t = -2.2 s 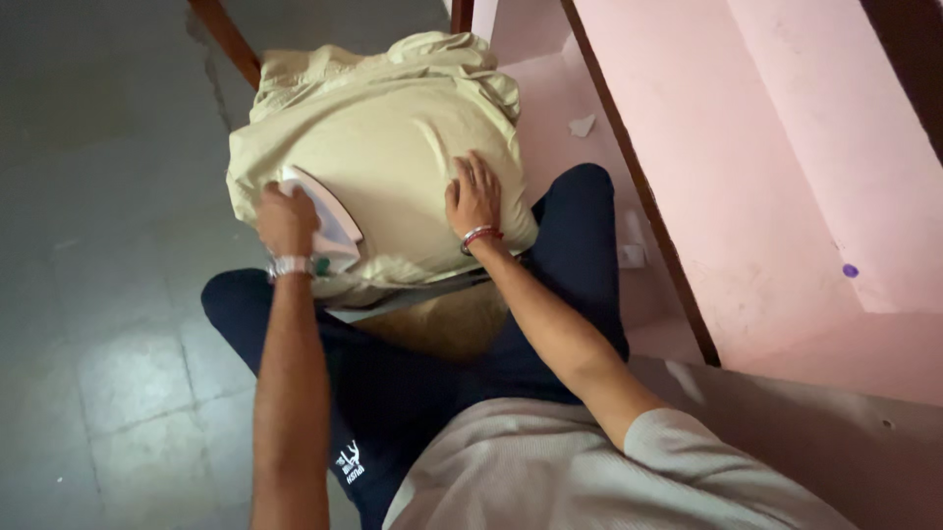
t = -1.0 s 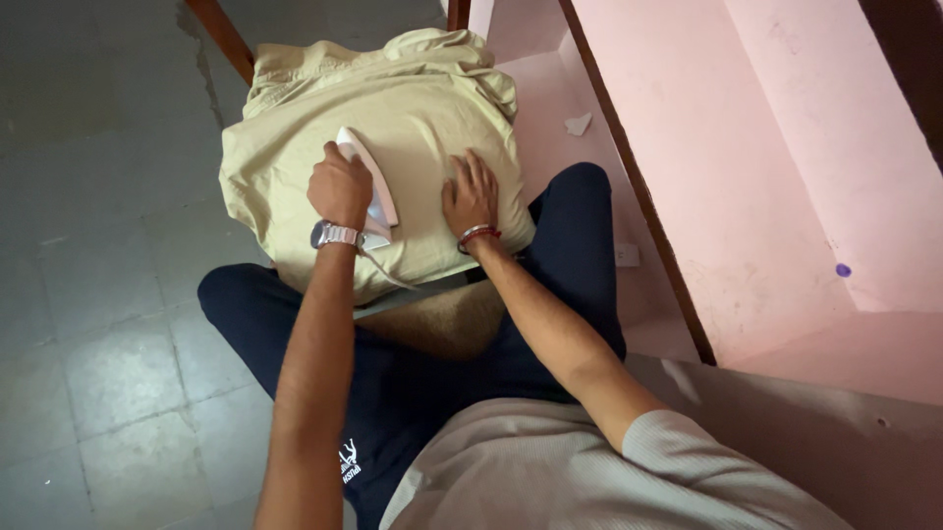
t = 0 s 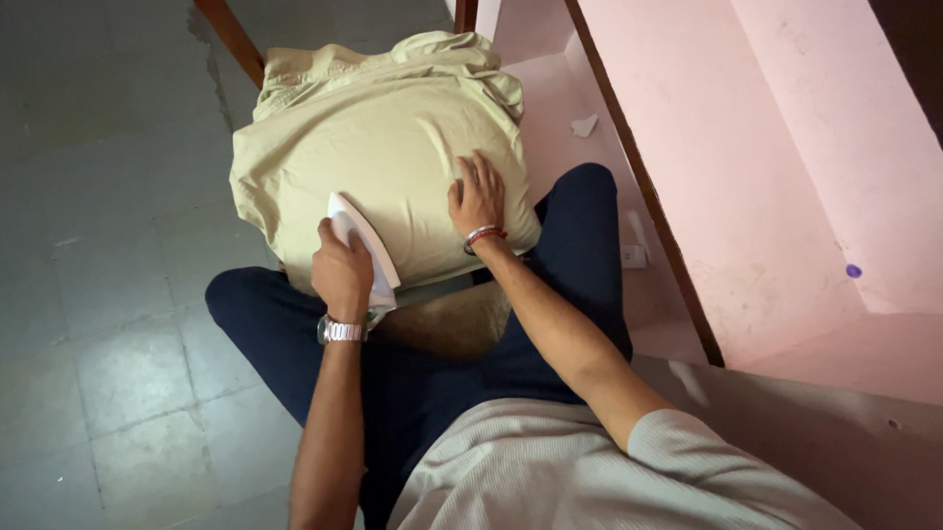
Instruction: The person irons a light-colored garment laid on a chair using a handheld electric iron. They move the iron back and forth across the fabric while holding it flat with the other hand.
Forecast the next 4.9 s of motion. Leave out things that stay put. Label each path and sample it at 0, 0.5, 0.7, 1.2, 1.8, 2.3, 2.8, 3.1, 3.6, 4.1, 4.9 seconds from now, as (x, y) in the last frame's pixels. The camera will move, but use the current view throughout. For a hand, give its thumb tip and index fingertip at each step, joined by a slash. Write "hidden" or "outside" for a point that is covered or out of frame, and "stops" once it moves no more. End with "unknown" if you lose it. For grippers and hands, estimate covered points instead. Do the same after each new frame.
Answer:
white and blue electric iron: (361, 250) (331, 204) (331, 216) (347, 238) (345, 247) (385, 228) (404, 210) (414, 225) (395, 186) (401, 196) (400, 187)
left hand: (354, 232)/(326, 220) (312, 172)/(291, 170) (312, 189)/(288, 183) (332, 215)/(308, 206) (333, 230)/(306, 220) (386, 206)/(361, 191) (408, 190)/(390, 168) (419, 207)/(399, 187) (394, 157)/(375, 138) (402, 172)/(379, 152) (402, 165)/(384, 142)

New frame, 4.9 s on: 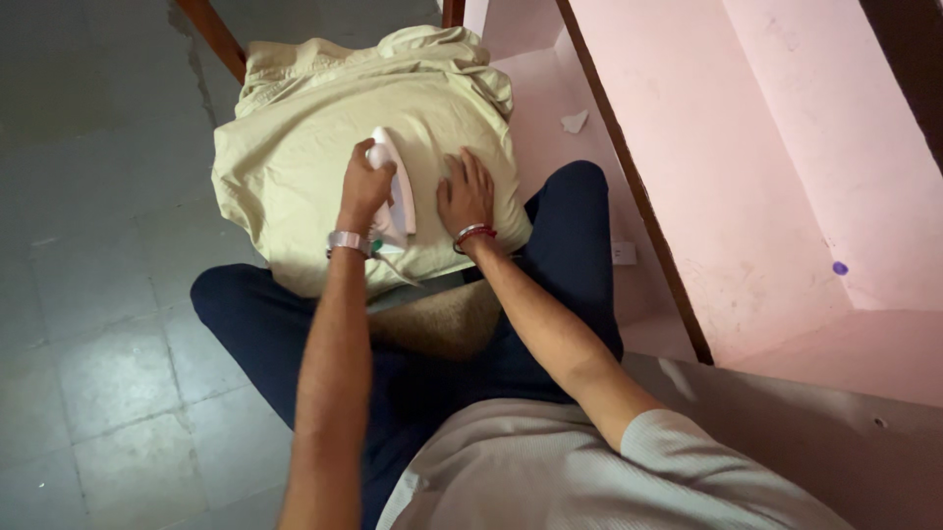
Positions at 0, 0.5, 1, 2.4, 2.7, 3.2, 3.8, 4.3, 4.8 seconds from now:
white and blue electric iron: (389, 185) (378, 187) (377, 194) (472, 167) (422, 200) (415, 208) (467, 185) (401, 218) (442, 191)
left hand: (391, 163)/(372, 140) (370, 153)/(340, 141) (344, 156)/(356, 152) (353, 204)/(312, 191) (346, 203)/(312, 190) (343, 215)/(316, 190) stops
right hand: (444, 181)/(451, 156) (445, 181)/(451, 156) (403, 185)/(412, 164) (475, 156)/(491, 141) (421, 197)/(431, 174) (423, 204)/(431, 191) (462, 188)/(480, 171) (408, 228)/(417, 203) (447, 192)/(461, 176)

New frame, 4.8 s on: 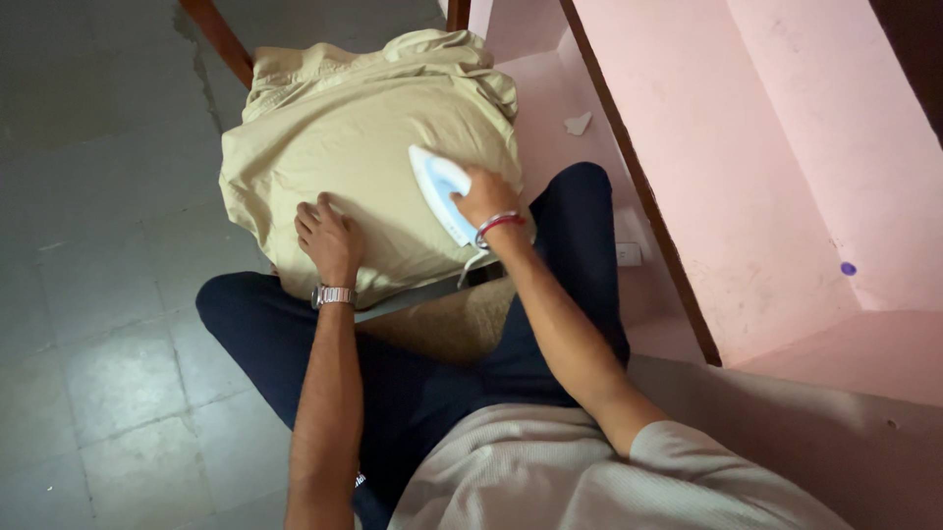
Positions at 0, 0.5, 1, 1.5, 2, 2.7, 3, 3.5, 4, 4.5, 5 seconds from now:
white and blue electric iron: (446, 194) (429, 214) (411, 218) (479, 186) (397, 228) (483, 186) (456, 196) (399, 229) (504, 173) (422, 214) (405, 188)
right hand: (451, 196)/(465, 180) (432, 220)/(437, 198) (418, 226)/(424, 202) (479, 183)/(495, 173) (406, 240)/(411, 216) (481, 184)/(497, 169) (457, 200)/(473, 173) (414, 241)/(414, 211) (506, 172)/(518, 158) (429, 218)/(432, 189) (411, 191)/(417, 168)

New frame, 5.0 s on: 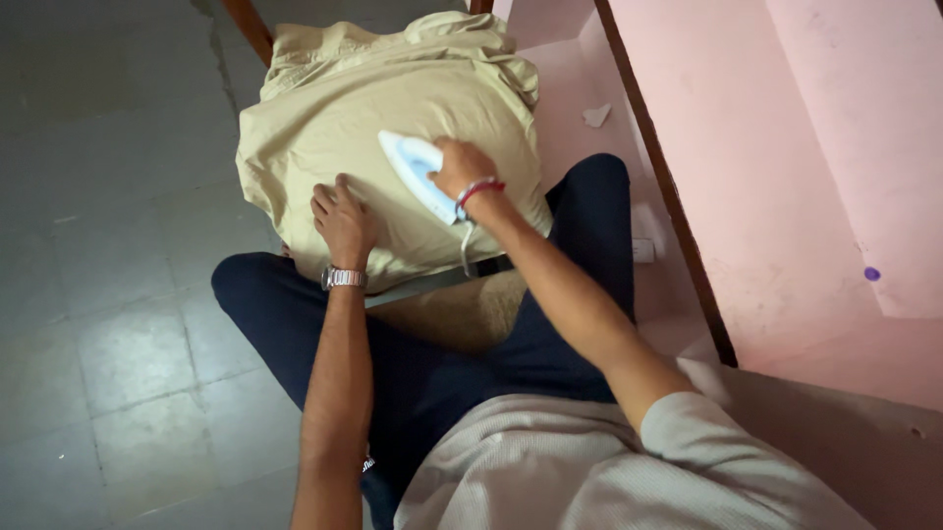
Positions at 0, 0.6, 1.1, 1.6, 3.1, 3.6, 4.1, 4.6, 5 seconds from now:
white and blue electric iron: (423, 174) (513, 130) (498, 179) (484, 197) (434, 152) (443, 158) (482, 123) (485, 152) (494, 147)
right hand: (429, 176)/(436, 153) (515, 126)/(529, 117) (501, 181)/(515, 156) (477, 186)/(501, 182) (418, 147)/(453, 129) (430, 163)/(457, 134) (466, 92)/(499, 100) (477, 153)/(506, 134) (478, 137)/(512, 129)

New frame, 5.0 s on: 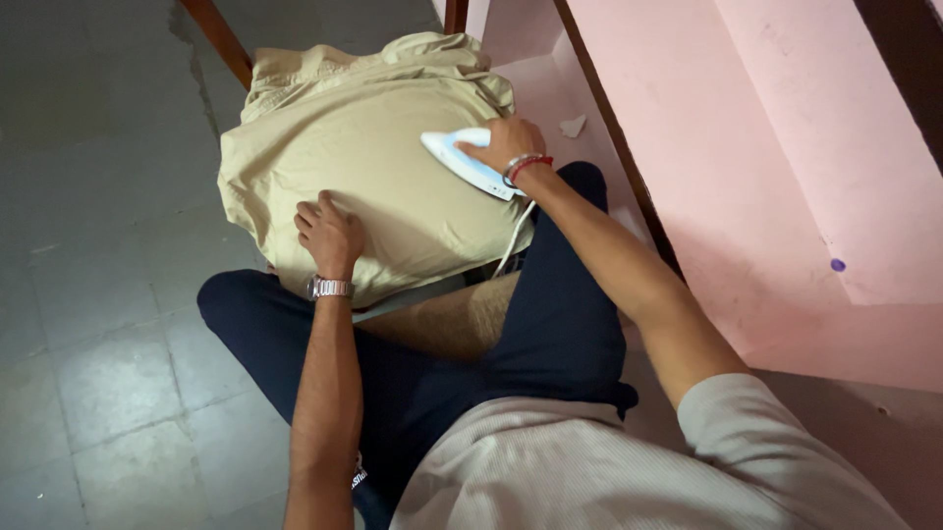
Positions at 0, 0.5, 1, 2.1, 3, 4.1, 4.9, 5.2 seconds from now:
white and blue electric iron: (473, 159) (466, 211) (473, 236) (445, 181) (433, 189) (429, 235) (425, 160) (428, 210)
left hand: (352, 219)/(323, 195) (369, 225)/(326, 195) (390, 257)/(336, 220) (536, 321)/(557, 311) (570, 354)/(610, 350) (338, 205)/(341, 195) stops
right hand: (457, 150)/(490, 141) (457, 221)/(479, 200) (461, 255)/(478, 228) (425, 170)/(457, 165) (413, 184)/(445, 169) (415, 260)/(436, 236) (405, 153)/(442, 145) (412, 217)/(442, 202)

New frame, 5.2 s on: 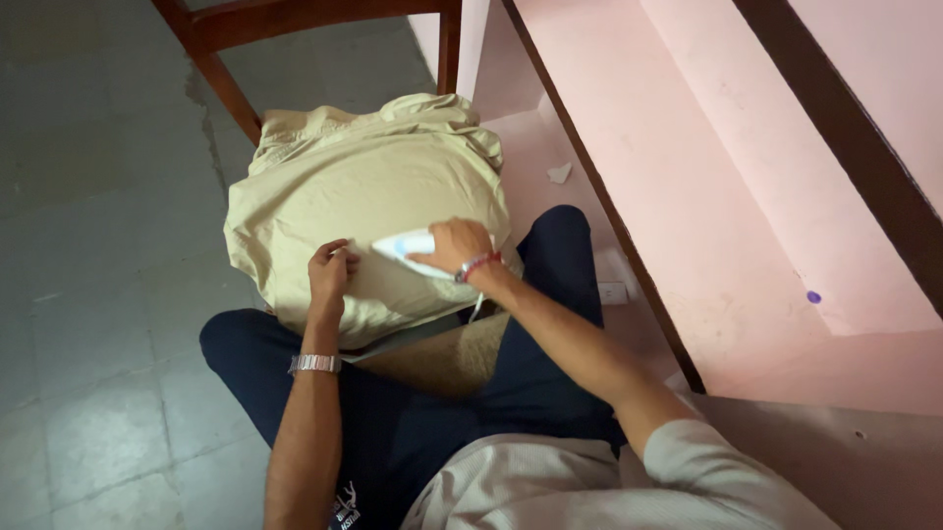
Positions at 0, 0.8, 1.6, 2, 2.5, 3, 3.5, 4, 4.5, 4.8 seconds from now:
white and blue electric iron: (424, 252) (410, 218) (414, 257) (408, 225) (409, 252) (405, 258) (401, 249) (412, 288) (418, 215) (441, 192)
left hand: (343, 250)/(347, 241) (340, 250)/(342, 243) (339, 249)/(341, 243) (339, 250)/(339, 244) (339, 250)/(339, 243) (335, 250)/(335, 244) (323, 243)/(324, 237) (325, 244)/(325, 238) stops
right hand: (409, 258)/(437, 244) (389, 211)/(424, 200) (398, 261)/(430, 249) (389, 222)/(423, 210) (393, 258)/(423, 244) (388, 261)/(422, 248) (386, 254)/(418, 239) (391, 303)/(422, 288) (401, 206)/(433, 197) (421, 177)/(456, 175)

